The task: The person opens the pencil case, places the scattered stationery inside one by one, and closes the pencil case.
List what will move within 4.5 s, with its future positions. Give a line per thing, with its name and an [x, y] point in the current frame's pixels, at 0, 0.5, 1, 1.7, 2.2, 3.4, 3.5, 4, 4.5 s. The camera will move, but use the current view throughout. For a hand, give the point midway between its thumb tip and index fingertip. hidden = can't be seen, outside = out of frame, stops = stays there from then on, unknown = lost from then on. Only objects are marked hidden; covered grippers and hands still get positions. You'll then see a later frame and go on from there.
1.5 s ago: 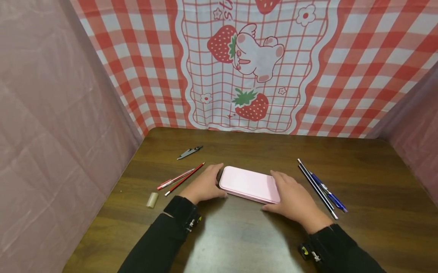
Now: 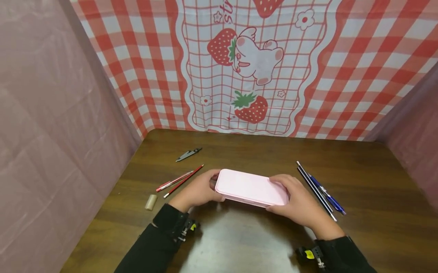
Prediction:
pink pencil case: [252, 188] [251, 191] [250, 196] [247, 195] [250, 198] [252, 197] [253, 197] [253, 197] [249, 196]
left hand: [228, 184] [227, 187] [229, 193] [229, 194] [232, 198] [234, 197] [234, 197] [237, 199] [233, 196]
right hand: [271, 193] [271, 197] [269, 201] [256, 208] [254, 212] [254, 207] [254, 207] [256, 208] [254, 202]

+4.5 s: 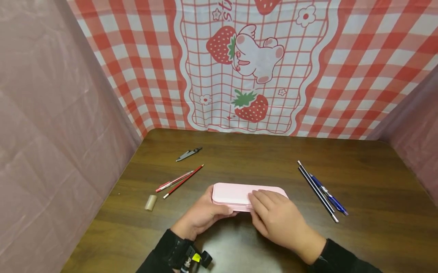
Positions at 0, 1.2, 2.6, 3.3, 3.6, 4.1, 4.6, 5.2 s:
pink pencil case: [249, 196] [250, 198] [248, 207] [247, 208] [247, 208] [247, 203] [247, 198] [247, 200]
left hand: [233, 197] [230, 197] [224, 206] stops
right hand: [254, 203] [274, 199] [273, 199] [274, 202] [276, 200] [275, 181] [274, 174] [273, 180]

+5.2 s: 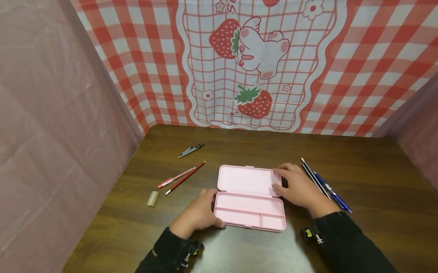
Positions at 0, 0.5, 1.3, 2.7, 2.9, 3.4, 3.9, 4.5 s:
right hand: [276, 177] [277, 181] [276, 185] [328, 180] [331, 185] [332, 190] stops

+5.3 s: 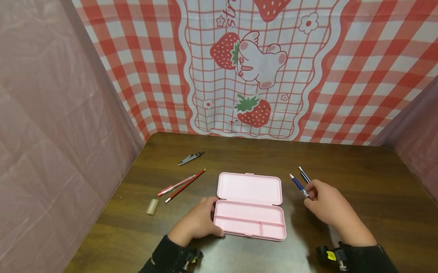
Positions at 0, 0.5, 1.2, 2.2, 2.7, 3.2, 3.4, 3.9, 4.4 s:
blue pen: [307, 195] [275, 205] [255, 214] stops
right hand: [308, 195] [276, 205] [258, 215] [255, 215] [264, 207] [281, 200] [291, 197] [307, 189] [323, 190]

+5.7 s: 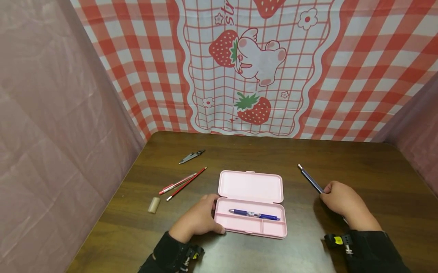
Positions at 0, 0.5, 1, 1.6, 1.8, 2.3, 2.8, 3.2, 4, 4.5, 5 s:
dark blue pencil: [320, 189] [322, 188] [322, 184] [308, 180] [301, 181] [271, 190] [260, 201] [256, 207] [252, 212] stops
right hand: [327, 195] [328, 194] [327, 189] [312, 184] [305, 185] [279, 193] [266, 202] [263, 207] [261, 212] [259, 213] [265, 204]

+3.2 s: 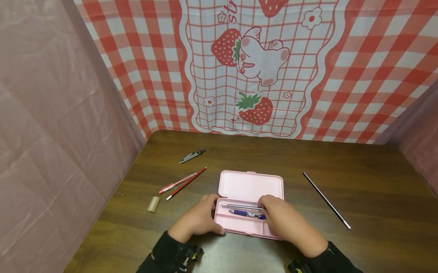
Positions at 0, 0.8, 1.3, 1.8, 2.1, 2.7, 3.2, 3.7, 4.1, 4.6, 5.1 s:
dark blue pencil: [326, 200] [326, 200] [326, 200] [326, 200] [326, 200] [326, 200] [321, 195] [320, 198] [323, 191] [319, 186] [312, 186]
right hand: [263, 208] [262, 213] [259, 214] [266, 205] [289, 187] [313, 185] [319, 194] [321, 198] [321, 189] [316, 185] [310, 186]

